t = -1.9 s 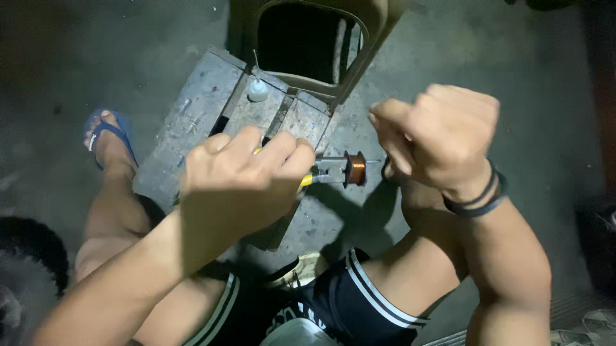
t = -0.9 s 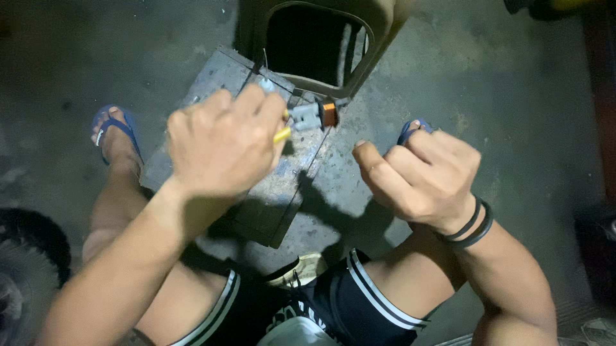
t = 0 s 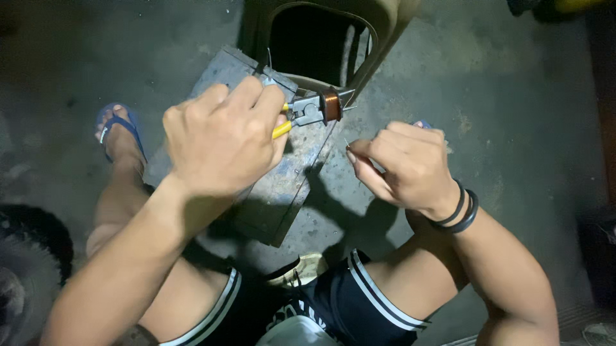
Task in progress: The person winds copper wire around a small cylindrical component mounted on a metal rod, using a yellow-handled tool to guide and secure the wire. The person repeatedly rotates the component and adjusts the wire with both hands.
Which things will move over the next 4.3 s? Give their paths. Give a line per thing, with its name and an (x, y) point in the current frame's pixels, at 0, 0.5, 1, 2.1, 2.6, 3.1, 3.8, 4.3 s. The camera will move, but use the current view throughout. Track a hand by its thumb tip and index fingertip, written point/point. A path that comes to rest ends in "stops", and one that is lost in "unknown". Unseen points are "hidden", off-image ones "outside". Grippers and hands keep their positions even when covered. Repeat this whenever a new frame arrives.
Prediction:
yellow-handled pliers: (296, 113) (316, 148) (318, 145) (312, 132) (325, 151) (304, 112) (306, 115) (314, 129)
small bobbin of copper wire: (331, 106) (347, 144) (355, 140) (344, 125) (360, 149) (339, 104) (338, 107) (346, 124)
left hand: (266, 113)/(259, 115) (265, 131)/(278, 150) (288, 124)/(279, 146) (265, 120)/(278, 139) (273, 129)/(284, 148) (289, 108)/(272, 113) (273, 114)/(271, 116) (290, 123)/(283, 125)
right hand: (355, 150)/(357, 154) (375, 123)/(397, 155) (363, 131)/(351, 136) (372, 122)/(384, 147) (364, 105)/(365, 116) (347, 128)/(352, 131) (373, 125)/(371, 140) (370, 120)/(371, 123)

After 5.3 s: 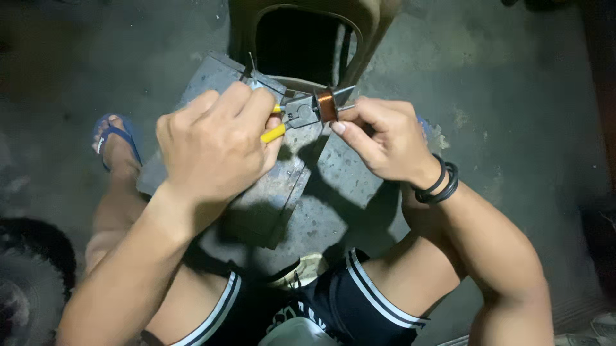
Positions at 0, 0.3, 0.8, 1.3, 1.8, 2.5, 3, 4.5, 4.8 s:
yellow-handled pliers: (292, 114) (286, 107) (296, 120) (308, 142) (307, 137) (284, 95) (303, 127) (291, 106) (304, 130)
small bobbin of copper wire: (326, 107) (319, 96) (329, 113) (342, 136) (347, 131) (315, 84) (334, 120) (322, 97) (335, 122)
left hand: (260, 116)/(255, 122) (254, 112)/(249, 116) (257, 120)/(261, 127) (250, 139)/(272, 151) (287, 119)/(270, 138) (257, 93)/(247, 103) (270, 109)/(269, 129) (261, 110)/(256, 113) (272, 127)/(271, 133)
right hand: (338, 122)/(340, 129) (338, 130)/(341, 140) (364, 123)/(364, 136) (372, 88)/(389, 126) (356, 121)/(350, 124) (344, 128)/(347, 134) (368, 116)/(367, 122) (358, 131)/(356, 144) (367, 117)/(373, 139)

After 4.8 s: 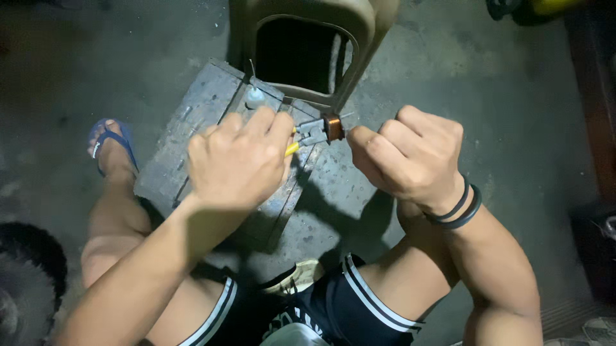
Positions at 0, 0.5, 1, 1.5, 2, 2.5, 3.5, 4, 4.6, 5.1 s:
yellow-handled pliers: (302, 135) (312, 156) (318, 161) (289, 119) (298, 131) (316, 169) (314, 160) (291, 124) (308, 153) (294, 121)
small bobbin of copper wire: (333, 128) (344, 151) (350, 158) (324, 108) (329, 124) (351, 166) (347, 158) (325, 115) (340, 151) (331, 113)
left hand: (271, 131)/(270, 138) (268, 140)/(276, 164) (283, 150)/(283, 160) (259, 121)/(256, 127) (268, 112)/(263, 136) (254, 164)/(280, 167) (266, 148)/(281, 158) (267, 121)/(258, 125) (277, 142)/(280, 146) (271, 118)/(263, 118)
right hand: (364, 123)/(370, 144) (361, 114)/(362, 119) (363, 114)/(365, 116) (339, 143)/(341, 152) (360, 125)/(378, 157) (346, 126)/(345, 132) (355, 116)/(356, 123) (335, 145)/(337, 152) (367, 108)/(356, 119) (337, 147)/(340, 155)

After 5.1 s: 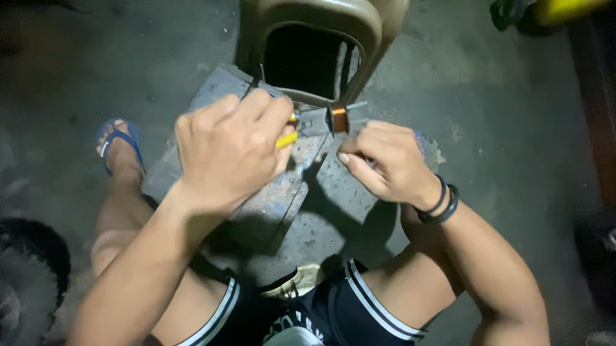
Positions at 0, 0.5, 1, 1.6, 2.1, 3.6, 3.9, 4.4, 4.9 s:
yellow-handled pliers: (302, 125) (307, 134) (324, 164) (303, 126) (324, 173) (315, 163) (297, 132) (302, 144) (303, 150)
small bobbin of copper wire: (338, 118) (338, 130) (361, 162) (334, 120) (359, 172) (347, 161) (332, 128) (330, 138) (338, 143)
left hand: (279, 121)/(272, 122) (257, 123)/(270, 142) (349, 174)/(293, 154) (266, 111)/(267, 129) (283, 140)/(292, 165) (278, 141)/(285, 156) (281, 117)/(268, 128) (264, 128)/(270, 143) (282, 137)/(272, 147)
right hand: (343, 152)/(346, 160) (372, 143)/(380, 166) (356, 126)/(356, 132) (356, 155)/(380, 180) (372, 128)/(374, 135) (351, 112)/(351, 116) (333, 142)/(351, 148) (341, 140)/(354, 152) (345, 139)/(340, 142)

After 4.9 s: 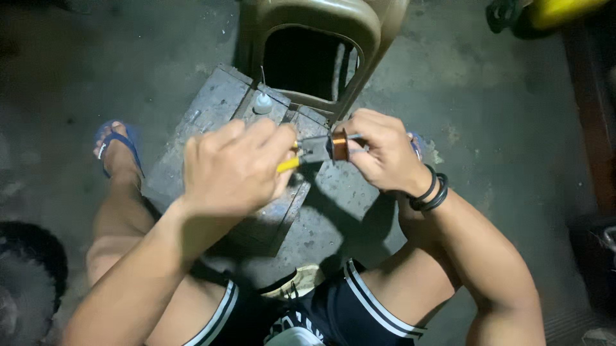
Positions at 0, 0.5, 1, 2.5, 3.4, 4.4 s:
yellow-handled pliers: (304, 152) (300, 133) (313, 163) (304, 143) (317, 173) (309, 147)
small bobbin of copper wire: (339, 145) (329, 127) (345, 159) (341, 139) (349, 171) (341, 145)
left hand: (283, 139)/(274, 149) (264, 123)/(271, 133) (301, 163)/(290, 164) (268, 139)/(274, 141) (290, 154)/(291, 160) (257, 144)/(275, 154)
right hand: (346, 141)/(340, 143) (340, 144)/(351, 152) (340, 119)/(338, 120) (341, 136)/(352, 148) (355, 120)/(354, 121) (370, 132)/(373, 153)

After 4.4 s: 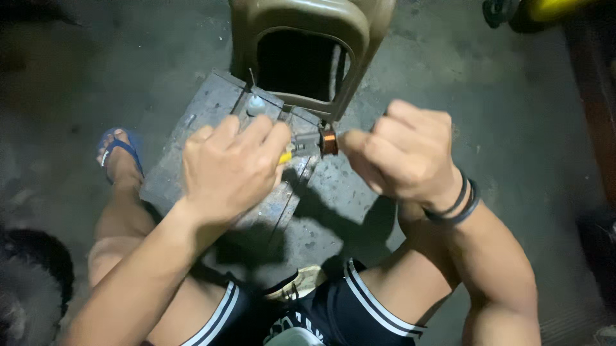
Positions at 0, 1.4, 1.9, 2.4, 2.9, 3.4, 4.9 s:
yellow-handled pliers: (298, 146) (305, 154) (291, 127) (310, 165) (284, 116) (307, 163) (286, 124)
small bobbin of copper wire: (329, 142) (342, 148) (321, 120) (344, 162) (313, 107) (338, 159) (318, 115)
left hand: (247, 144)/(265, 153) (281, 131)/(276, 143) (251, 122)/(261, 128) (265, 148)/(280, 154) (253, 119)/(255, 117) (317, 158)/(278, 156) (253, 125)/(254, 130)
right hand: (355, 128)/(360, 149) (346, 137)/(335, 139) (330, 151)/(333, 154) (340, 120)/(344, 129) (326, 140)/(330, 148) (342, 126)/(347, 128) (320, 142)/(325, 147)

